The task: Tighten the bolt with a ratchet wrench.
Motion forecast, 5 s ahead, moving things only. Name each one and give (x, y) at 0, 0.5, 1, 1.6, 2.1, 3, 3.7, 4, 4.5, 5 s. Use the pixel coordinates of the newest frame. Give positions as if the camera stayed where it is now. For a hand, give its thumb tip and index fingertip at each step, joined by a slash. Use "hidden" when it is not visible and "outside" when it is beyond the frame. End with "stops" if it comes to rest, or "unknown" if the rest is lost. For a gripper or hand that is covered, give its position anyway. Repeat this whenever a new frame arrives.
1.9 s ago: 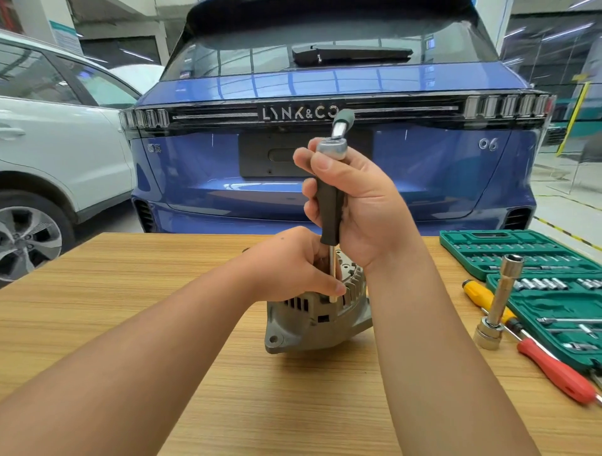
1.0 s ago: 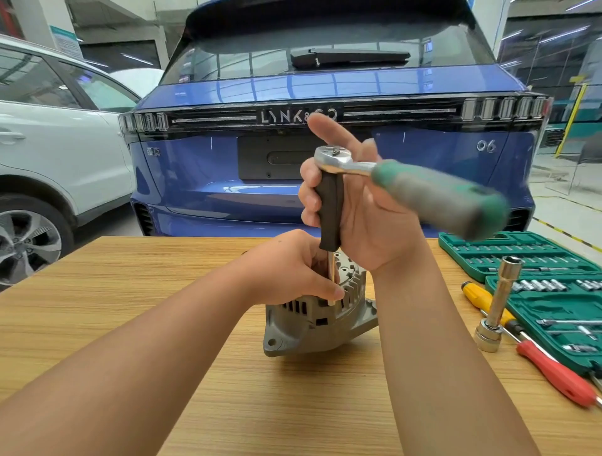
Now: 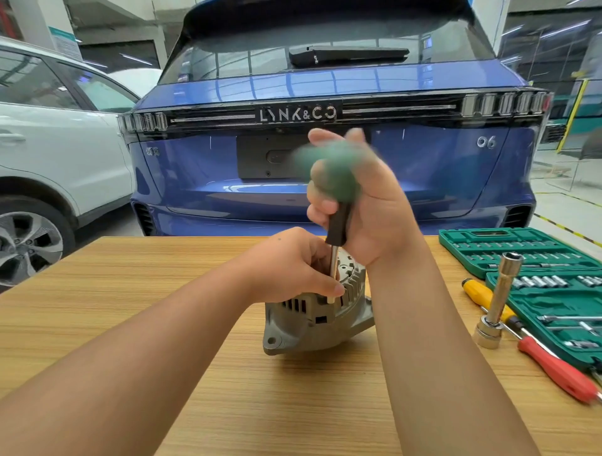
ratchet wrench with green-grey handle and black socket extension: (339, 159) (344, 157) (333, 149) (327, 160) (317, 157) (313, 161) (347, 148) (332, 149) (334, 154) (362, 151)
right hand: (318, 135)/(306, 146) (310, 167)/(314, 127) (300, 151)/(308, 155) (330, 168)/(289, 129) (310, 142)/(299, 150) (317, 146)/(293, 136) (322, 161)/(322, 154) (308, 171)/(314, 143) (365, 129)/(300, 126) (331, 165)/(329, 117)

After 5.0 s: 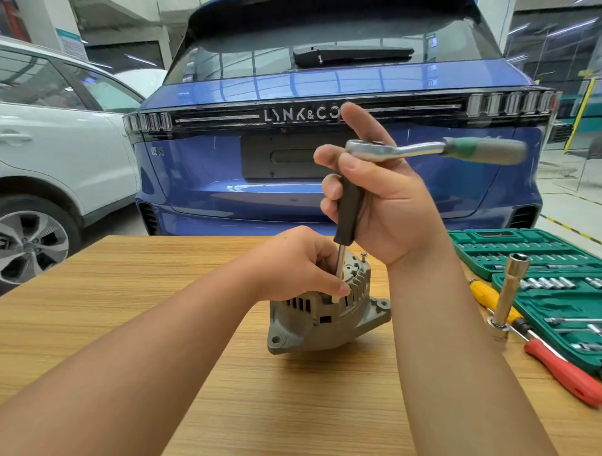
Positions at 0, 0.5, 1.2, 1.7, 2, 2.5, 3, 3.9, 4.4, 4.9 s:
ratchet wrench with green-grey handle and black socket extension: (369, 150) (344, 154) (347, 151) (343, 148) (361, 147) (339, 153) (350, 147) (354, 148) (314, 157) (341, 149)
left hand: (350, 289)/(340, 284) (346, 288)/(336, 283) (348, 288)/(338, 283) (350, 289)/(340, 281) (348, 290)/(336, 283) (344, 291)/(329, 278) (345, 289)/(333, 281) (344, 290)/(333, 281) (341, 291)/(326, 280) (343, 289)/(333, 277)
right hand: (337, 165)/(335, 117) (364, 130)/(308, 128) (315, 166)/(314, 122) (315, 135)/(318, 157) (329, 156)/(325, 139) (352, 135)/(305, 127) (314, 158)/(318, 126) (316, 158)/(319, 124) (320, 139)/(301, 130) (306, 161)/(309, 127)

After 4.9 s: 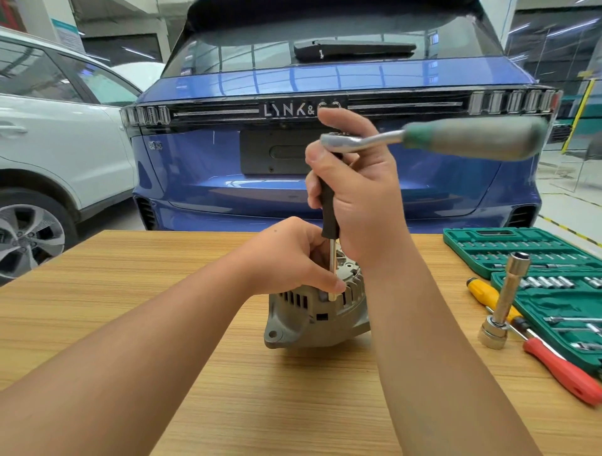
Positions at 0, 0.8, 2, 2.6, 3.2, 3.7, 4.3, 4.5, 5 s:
ratchet wrench with green-grey handle and black socket extension: (344, 143) (354, 141) (339, 144) (325, 151) (341, 144) (340, 146) (325, 150) (338, 147) (355, 143)
right hand: (308, 155)/(312, 119) (317, 147)/(312, 151) (305, 158)/(306, 118) (326, 129)/(312, 138) (310, 159)/(312, 125) (338, 125)/(316, 132) (297, 167)/(298, 119) (350, 149)/(306, 116) (320, 158)/(310, 144)

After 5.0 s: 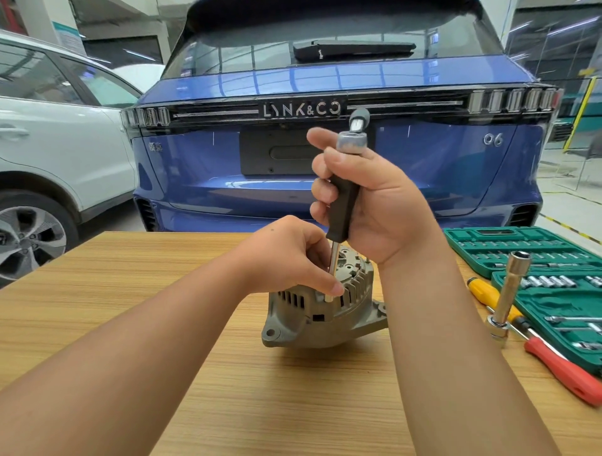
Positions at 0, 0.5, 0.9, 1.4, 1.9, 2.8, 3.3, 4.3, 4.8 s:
ratchet wrench with green-grey handle and black socket extension: (352, 142) (333, 146) (336, 146) (317, 151) (340, 140) (354, 142) (324, 145) (321, 147) (359, 142)
left hand: (344, 290)/(334, 269) (340, 288)/(325, 272) (341, 291)/(330, 272) (336, 290)/(318, 272) (341, 289)/(326, 272) (345, 288)/(328, 272) (338, 287)/(325, 268) (335, 289)/(322, 269) (345, 288)/(328, 268)
right hand: (317, 157)/(307, 144) (307, 163)/(297, 118) (321, 124)/(305, 135) (290, 166)/(286, 119) (306, 144)/(310, 147) (322, 127)/(326, 154) (301, 165)/(294, 117) (320, 160)/(299, 112) (321, 139)/(317, 154)

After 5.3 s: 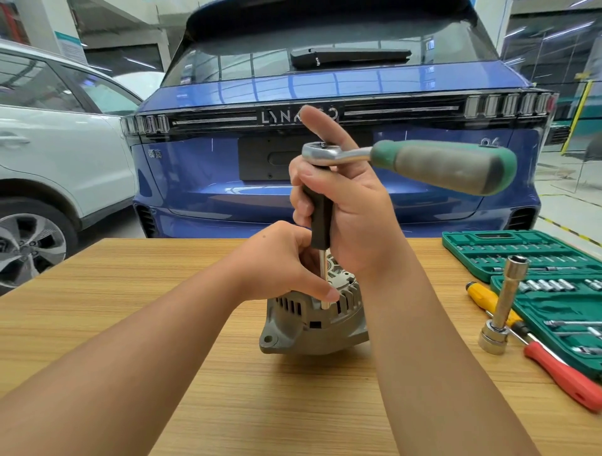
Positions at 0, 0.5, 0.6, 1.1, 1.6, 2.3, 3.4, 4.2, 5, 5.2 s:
ratchet wrench with green-grey handle and black socket extension: (327, 154) (327, 154) (346, 149) (329, 152) (317, 154) (325, 152) (336, 151) (316, 153) (336, 151) (337, 151)
right hand: (298, 174)/(293, 121) (323, 137)/(301, 154) (311, 144)/(318, 163) (298, 168)/(302, 119) (318, 138)/(296, 153) (295, 168)/(297, 128) (301, 165)/(303, 120) (340, 127)/(288, 138) (321, 167)/(307, 121) (354, 139)/(306, 124)

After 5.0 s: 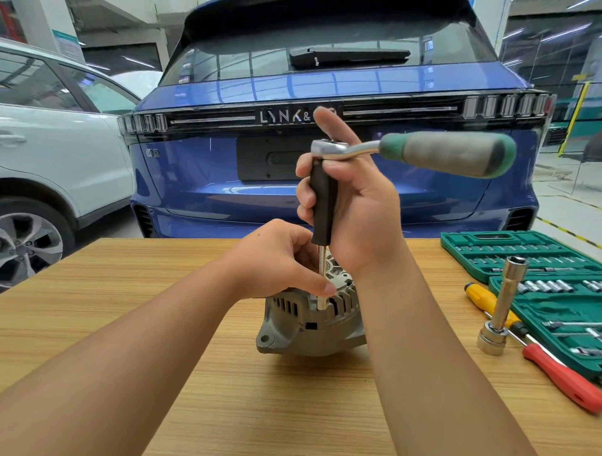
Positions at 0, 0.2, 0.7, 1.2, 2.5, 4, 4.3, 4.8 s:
ratchet wrench with green-grey handle and black socket extension: (335, 150) (336, 151) (336, 151) (330, 150) (342, 149) (325, 151) (316, 150) (345, 151)
left hand: (332, 290)/(319, 272) (333, 290)/(320, 272) (338, 289)/(322, 270) (333, 289)/(322, 269) (335, 289)/(321, 273) (332, 291)/(317, 274) (334, 290)/(317, 274) (347, 296)/(332, 278)
right hand: (320, 167)/(305, 120) (353, 138)/(304, 123) (322, 135)/(315, 154) (292, 163)/(298, 129) (304, 160)/(314, 128) (328, 163)/(301, 124) (317, 140)/(298, 139) (321, 162)/(323, 150)

